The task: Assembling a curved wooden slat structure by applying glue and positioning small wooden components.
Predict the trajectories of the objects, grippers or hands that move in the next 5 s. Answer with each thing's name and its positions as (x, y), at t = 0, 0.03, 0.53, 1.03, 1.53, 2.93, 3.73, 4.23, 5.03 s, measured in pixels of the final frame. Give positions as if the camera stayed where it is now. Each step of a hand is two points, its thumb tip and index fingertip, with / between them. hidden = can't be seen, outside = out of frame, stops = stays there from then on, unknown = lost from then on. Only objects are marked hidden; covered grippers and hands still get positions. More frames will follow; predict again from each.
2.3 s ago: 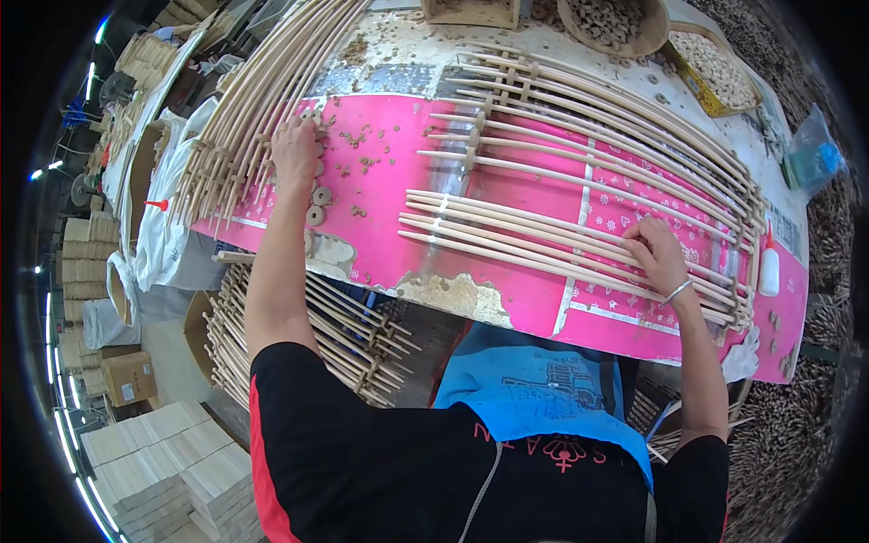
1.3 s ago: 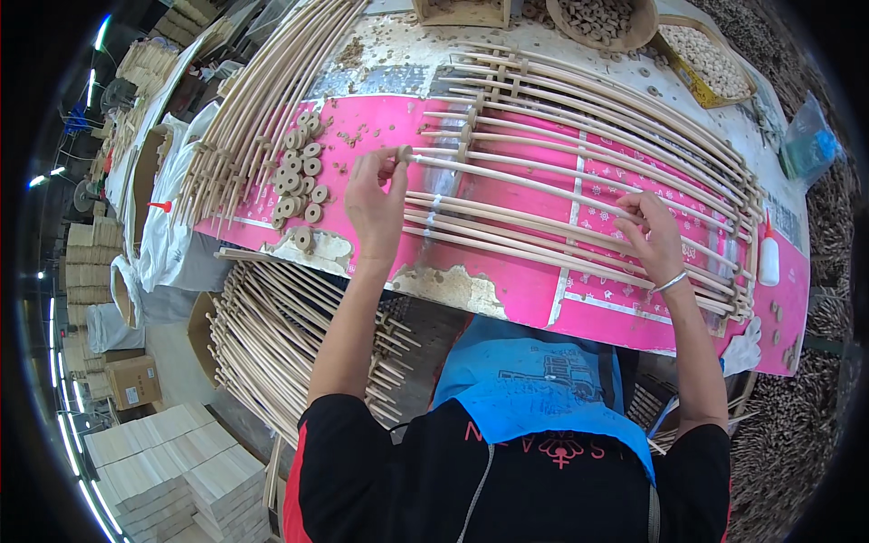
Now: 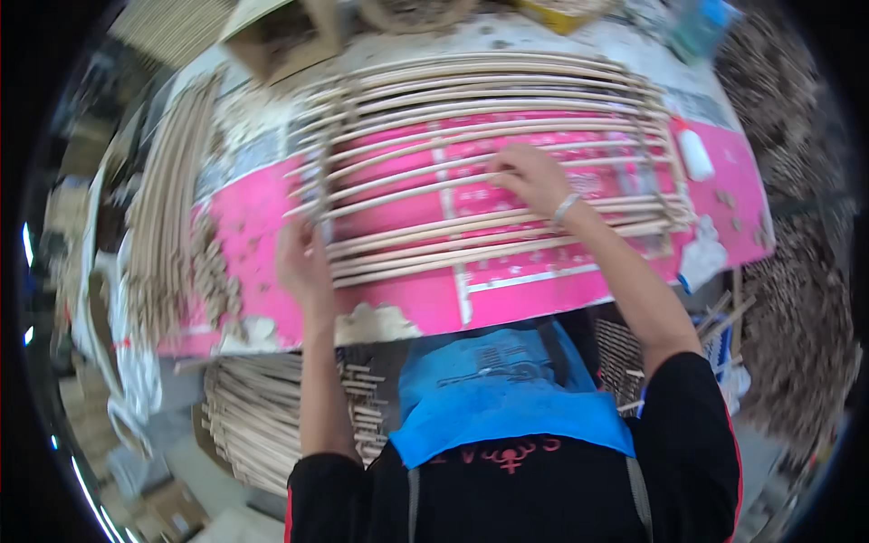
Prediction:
long wooden rod: (482, 179) (479, 179) (466, 186) stops
long wooden rod: (496, 216) (496, 216) (496, 216) (496, 216) (486, 211) (451, 211) (450, 209) (449, 220) (491, 218)
small brown ring: hidden hidden hidden hidden hidden (282, 257) (262, 276) (315, 255) (306, 250)
left hand: (305, 240)/(297, 230) (311, 235)/(303, 226) (319, 238)/(309, 233) (243, 270)/(229, 258) (229, 297)/(216, 285) (265, 263)/(279, 256) (270, 266)/(270, 259) (317, 270)/(306, 243) (312, 269)/(307, 242)
right hand: (483, 182)/(488, 177) (488, 181)/(493, 176) (485, 184)/(492, 177) (506, 211)/(510, 199) (512, 219)/(517, 205) (503, 218)/(506, 209) (497, 212)/(503, 204) (501, 215)/(508, 208) (491, 226)/(498, 214)

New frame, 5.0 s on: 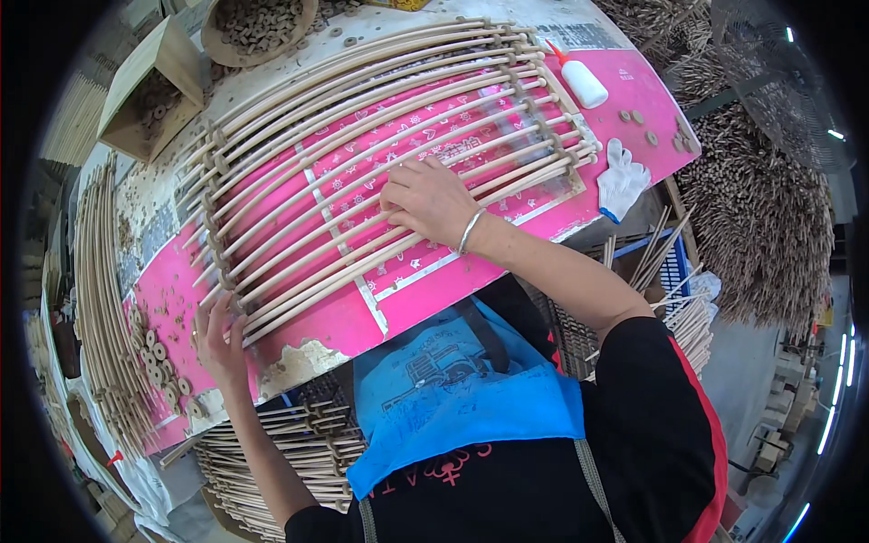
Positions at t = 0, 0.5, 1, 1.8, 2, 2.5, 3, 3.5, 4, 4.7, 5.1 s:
long wooden rod: (394, 212) (371, 202) (357, 147) stops
long wooden rod: (414, 227) (414, 227) (414, 227) (414, 227) (401, 224) (372, 189) (366, 193) (349, 201) (335, 215) (345, 217) (357, 220)
small brown ring: (231, 301) (211, 315) (219, 232) (218, 246) stops
small brown ring: hidden hidden hidden hidden hidden hidden (166, 358) (180, 323) (211, 303) (220, 297) (228, 288)
left hand: (238, 319)/(225, 295) (219, 327)/(194, 301) (211, 330)/(184, 317) (177, 368)/(163, 359) (178, 375)/(163, 367) (186, 374)/(169, 365) (175, 370)/(161, 365) (165, 347)/(166, 334) (189, 329)/(198, 317) (198, 318)/(208, 309) (207, 308)/(218, 302)
right hand: (389, 221)/(392, 208) (376, 197)/(380, 186) (387, 137)/(390, 128) (391, 190)/(385, 181) (395, 194)/(393, 187) (401, 188)/(400, 182) (395, 194)/(391, 188) (382, 197)/(378, 191) (374, 204)/(367, 199) (370, 208)/(374, 196) (375, 214)/(378, 200)

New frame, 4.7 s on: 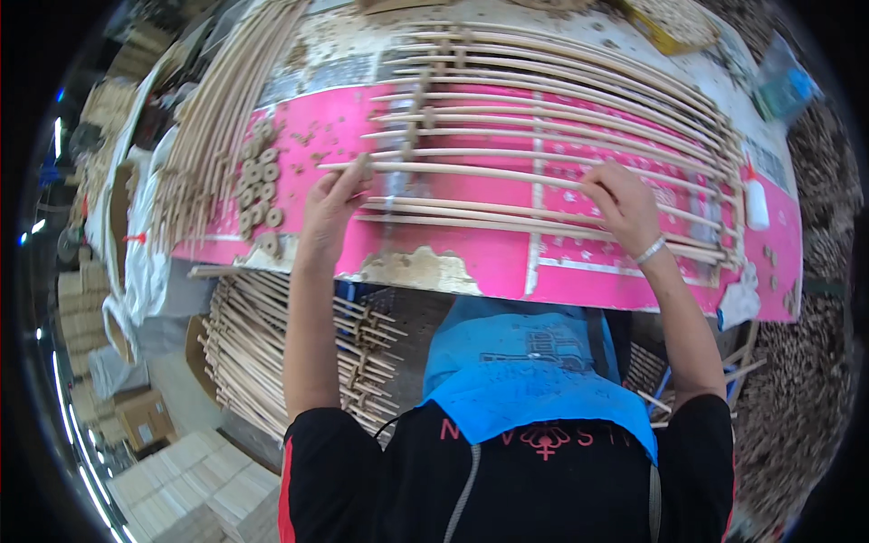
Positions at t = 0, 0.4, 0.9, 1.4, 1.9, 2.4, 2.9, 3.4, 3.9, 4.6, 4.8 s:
long wooden rod: (530, 178) (539, 187) (540, 169) (544, 183) (559, 187) (567, 178) (573, 99) (555, 100) (562, 90) stops
small brown ring: (364, 166) (377, 163) (388, 161) (399, 176) (378, 174) (391, 165) (439, 83) (451, 85) (444, 82) stops
small brown ring: hidden hidden hidden hidden hidden hidden (276, 216) (276, 216) (275, 214) (326, 187) (339, 178)
left hand: (351, 166)/(362, 165) (367, 163)/(377, 166) (357, 170)/(352, 169) (397, 192)/(396, 164) (387, 191)/(388, 162) (377, 187)/(375, 147) (347, 185)/(329, 153) (250, 208)/(237, 195) (286, 222)/(276, 205) (329, 194)/(324, 181) (334, 184)/(338, 174)
right hand: (582, 188)/(588, 181) (581, 195)/(588, 186) (589, 180)/(591, 176) (586, 189)/(588, 181) (570, 187)/(575, 183) (581, 179)/(584, 174) (611, 114)/(614, 108) (614, 115)/(616, 109) (588, 210)/(588, 197) (584, 214)/(589, 211) (588, 208)/(591, 206)

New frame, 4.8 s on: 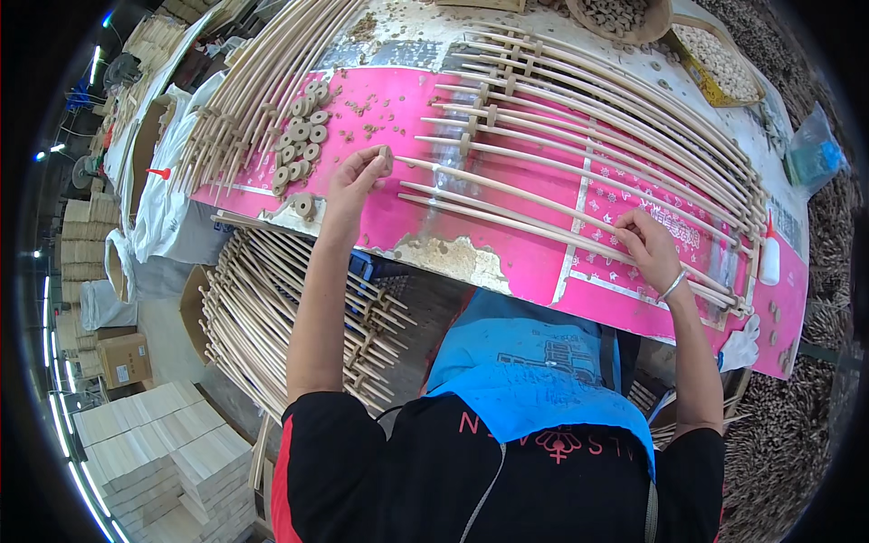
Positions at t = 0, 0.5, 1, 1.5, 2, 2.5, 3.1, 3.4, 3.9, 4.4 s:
small brown ring: (384, 155) (419, 152) (430, 155) (455, 162) (426, 164) (422, 160) (441, 165) (455, 165) stops
left hand: (380, 159)/(384, 151) (416, 151)/(396, 127) (433, 156)/(389, 121) (443, 176)/(447, 143) (427, 175)/(436, 148) (433, 176)/(440, 148) (443, 179)/(449, 154) (426, 171)/(424, 144) (292, 196)/(286, 182) (311, 207)/(299, 194)
right hand: (620, 233)/(622, 231) (615, 225)/(622, 220) (617, 216)/(619, 213) (620, 214)/(622, 209) (597, 207)/(602, 204) (597, 207)/(604, 204) (612, 210)/(619, 208) (627, 221)/(633, 218) (624, 262)/(631, 257) (634, 253)/(641, 248)

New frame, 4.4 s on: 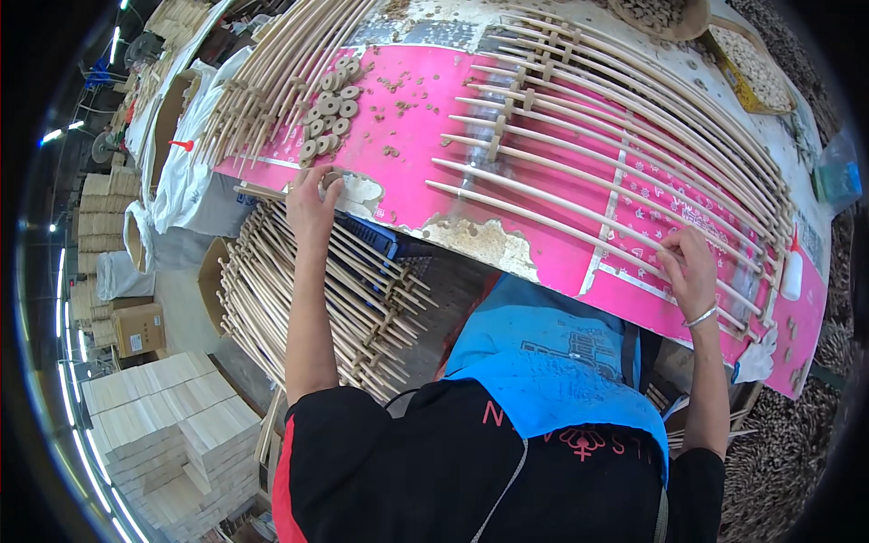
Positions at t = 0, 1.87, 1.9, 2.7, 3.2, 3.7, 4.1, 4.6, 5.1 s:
long wooden rod: (606, 221) (586, 201) (588, 202) (612, 222) (614, 225) (606, 215) (612, 216) stops
small brown ring: (326, 181) (450, 146) (454, 146) (472, 166) (455, 165) (450, 165) (477, 169) (474, 167) (464, 168)
left hand: (339, 182)/(328, 168) (449, 153)/(447, 133) (453, 154)/(451, 134) (479, 178)/(474, 151) (470, 176)/(470, 149) (465, 181)/(472, 156) (488, 185)/(495, 161) (484, 184)/(490, 160) (475, 186)/(480, 159)
right hand: (663, 253)/(670, 248) (645, 232)/(652, 225) (646, 234)/(653, 226) (643, 235)/(650, 233) (628, 231)/(636, 227) (625, 225)/(632, 219) (652, 233)/(655, 228) stops

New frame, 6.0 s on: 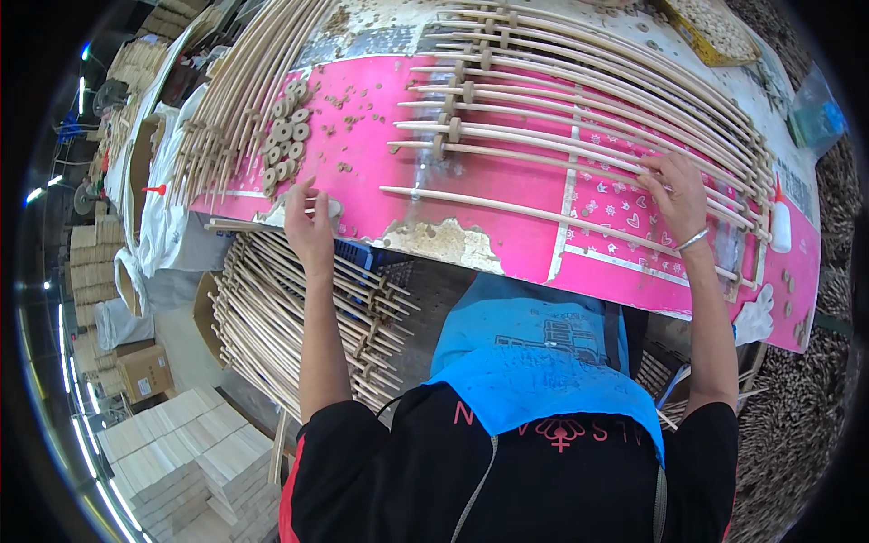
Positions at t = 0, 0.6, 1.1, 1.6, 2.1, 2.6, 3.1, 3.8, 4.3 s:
long wooden rod: (570, 221) (570, 221) (575, 215) (565, 210) (563, 212) (566, 210) (576, 204) (569, 207) (588, 217)
small brown ring: (298, 194) (297, 195) (320, 185) (364, 179) (381, 180) (407, 181) (429, 176) (425, 184) (409, 183)
left hand: (323, 194)/(313, 180) (303, 205)/(288, 185) (325, 190)/(318, 176) (352, 180)/(365, 172) (365, 178)/(378, 173) (397, 175)/(406, 178) (409, 189)/(396, 163) (424, 201)/(424, 172) (400, 198)/(403, 169)
right hand: (644, 178)/(648, 163) (645, 205)/(650, 186) (610, 231)/(616, 221) (613, 231)/(618, 223) (612, 234)/(615, 227) (611, 229)/(620, 221) (618, 221)/(624, 219) (610, 221)/(617, 215) (610, 226)/(616, 217)

